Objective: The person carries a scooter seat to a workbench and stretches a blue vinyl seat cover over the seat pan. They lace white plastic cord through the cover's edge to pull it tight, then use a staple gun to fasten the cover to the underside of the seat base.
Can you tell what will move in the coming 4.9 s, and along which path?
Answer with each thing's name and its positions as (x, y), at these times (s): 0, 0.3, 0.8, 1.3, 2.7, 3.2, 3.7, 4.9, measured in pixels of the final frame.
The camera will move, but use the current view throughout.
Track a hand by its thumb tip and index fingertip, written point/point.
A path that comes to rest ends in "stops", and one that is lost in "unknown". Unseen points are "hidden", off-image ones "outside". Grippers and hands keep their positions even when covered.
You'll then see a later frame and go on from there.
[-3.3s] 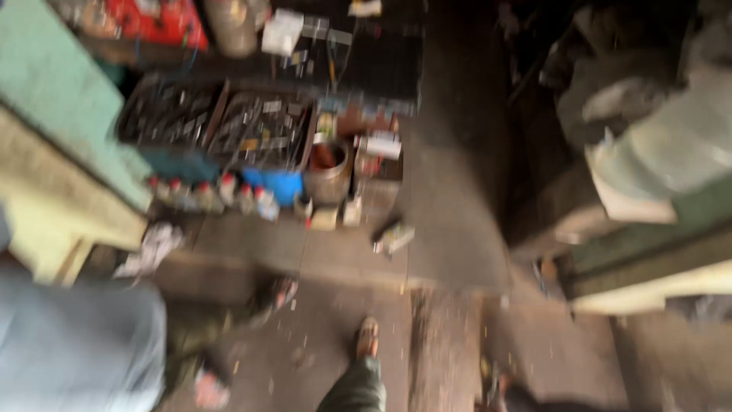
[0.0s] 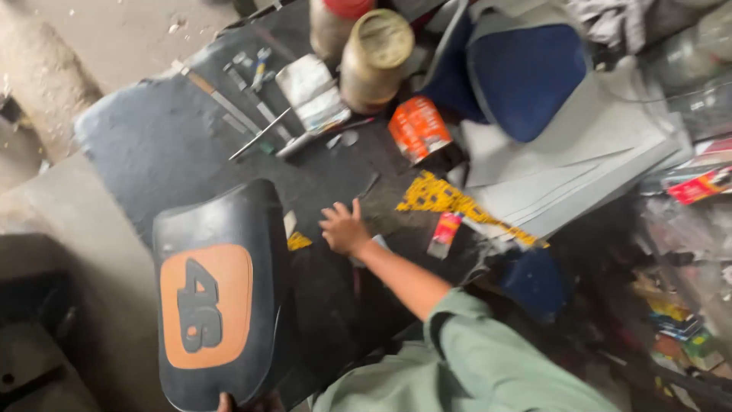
blue and grey vinyl seat cover: (448, 63) (448, 50) (519, 60) (336, 305) (204, 152) (216, 156) (294, 235) (293, 269)
right hand: (328, 228)/(325, 217) (444, 109)/(449, 94) (569, 33)/(569, 28) (316, 249)/(310, 227) (338, 50)/(322, 48) (342, 106)/(323, 108) (379, 222)/(371, 238) (340, 192)/(347, 199)

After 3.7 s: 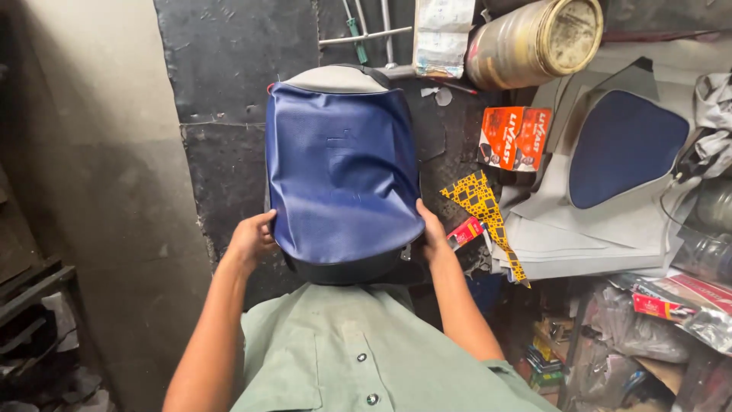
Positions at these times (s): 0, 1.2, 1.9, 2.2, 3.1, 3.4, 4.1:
black scooter seat with orange 46 patch: (341, 268) (341, 268) (341, 268) (341, 268) (314, 205) (308, 193) (329, 206)
blue and grey vinyl seat cover: (341, 169) (319, 204) (313, 209) (321, 218) (320, 208) (311, 195) (328, 209)
left hand: (267, 209)/(276, 213) (246, 152)/(237, 145) (251, 253)/(260, 251) (276, 266)/(292, 267) (266, 270)/(281, 254) (272, 252)/(288, 239) (245, 236)/(258, 245)
right hand: (418, 198)/(400, 205) (400, 147)/(396, 153) (413, 219)/(394, 222) (400, 221)/(388, 226) (390, 240)/(371, 237) (370, 230)/(353, 235) (398, 281)/(388, 282)

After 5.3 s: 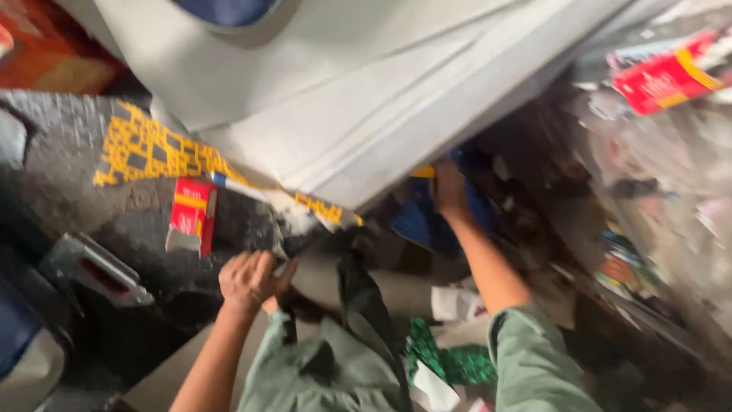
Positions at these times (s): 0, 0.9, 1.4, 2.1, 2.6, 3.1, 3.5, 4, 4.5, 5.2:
blue and grey vinyl seat cover: (23, 338) (23, 338) outside (11, 283) outside outside outside outside outside outside
left hand: (296, 251)/(268, 268) outside/(62, 384) outside (5, 391)/(27, 382) outside/(4, 404) outside outside outside outside outside

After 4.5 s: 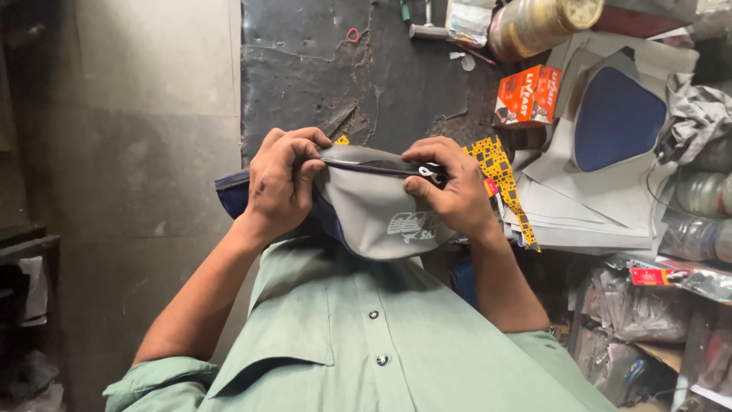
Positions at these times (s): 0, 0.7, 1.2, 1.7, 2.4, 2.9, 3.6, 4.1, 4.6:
black scooter seat with orange 46 patch: (343, 200) (348, 207) (338, 178) (347, 175) (343, 167) (340, 191) (332, 161) (327, 160) (339, 150)
blue and grey vinyl seat cover: (355, 200) (354, 206) (343, 172) (347, 172) (343, 167) (340, 191) (332, 161) (327, 160) (339, 150)
left hand: (322, 158)/(311, 159) (322, 174)/(316, 157) (331, 93)/(332, 105) (304, 89)/(289, 92) (289, 88)/(286, 95) (265, 127)/(263, 138) (256, 106)/(241, 111) (255, 85)/(245, 89) (265, 61)/(274, 72)
right hand: (399, 189)/(406, 161) (394, 149)/(406, 145) (391, 118)/(396, 128) (437, 175)/(420, 175) (452, 185)/(424, 177) (422, 171)/(420, 180) (412, 187)/(398, 188) (381, 84)/(384, 91) (392, 58)/(379, 66)

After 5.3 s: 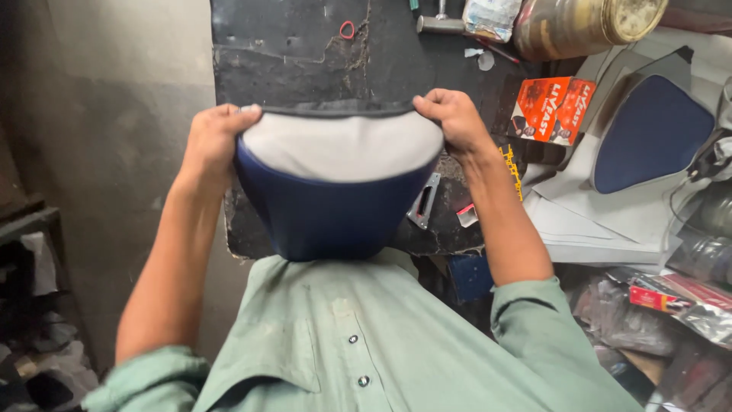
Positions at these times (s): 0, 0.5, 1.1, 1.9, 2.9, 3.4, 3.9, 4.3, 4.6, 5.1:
black scooter seat with orange 46 patch: (337, 177) (347, 171) (333, 172) (357, 162) (339, 171) (310, 173) (335, 175) stops
blue and grey vinyl seat cover: (337, 177) (351, 165) (354, 140) (300, 403) (255, 234) (261, 284) (335, 275) (272, 263) stops
white plastic cord: hidden hidden hidden hidden hidden hidden hidden (330, 247) (355, 246) (344, 250)
left hand: (255, 108)/(251, 118) (292, 74)/(297, 83) (339, 87)/(311, 54) (349, 247)/(342, 215) (311, 246)/(296, 241) unknown
right hand: (416, 100)/(422, 112) (407, 95)/(405, 100) (352, 77)/(366, 96) (379, 263)/(402, 219) (357, 106)/(363, 73) (366, 241)/(371, 231) (367, 243)/(361, 247) (368, 234)/(364, 235) (368, 246)/(367, 237) (461, 208)/(466, 209)

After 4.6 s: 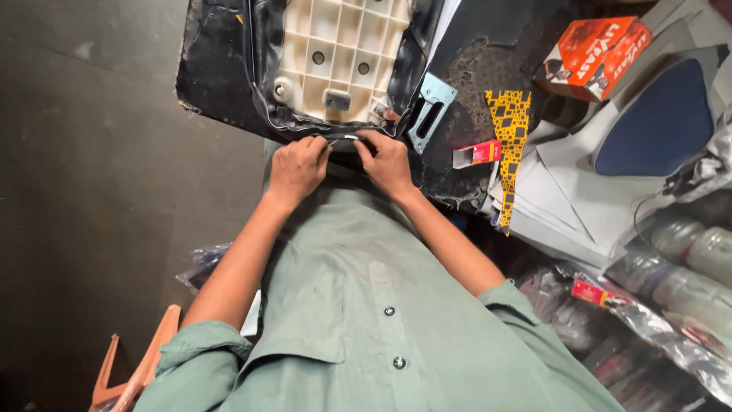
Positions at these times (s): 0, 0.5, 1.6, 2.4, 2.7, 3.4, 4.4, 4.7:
white plastic cord: (341, 138) (328, 138) (336, 128) (331, 131) (332, 133) (339, 130) (341, 114) (334, 125)
left hand: (330, 148)/(320, 149) (180, 123)/(176, 129) (244, 69)/(252, 87) (292, 125)/(270, 125) (278, 122)/(255, 122) (296, 120)/(295, 111) (342, 127)/(336, 96) (328, 131)/(309, 85)
right hand: (356, 143)/(359, 133) (467, 138)/(470, 142) (393, 141)/(399, 142) (377, 141)/(393, 152) (384, 145)/(399, 159) (388, 129)/(404, 138) (351, 134)/(362, 149) (344, 132)/(353, 151)

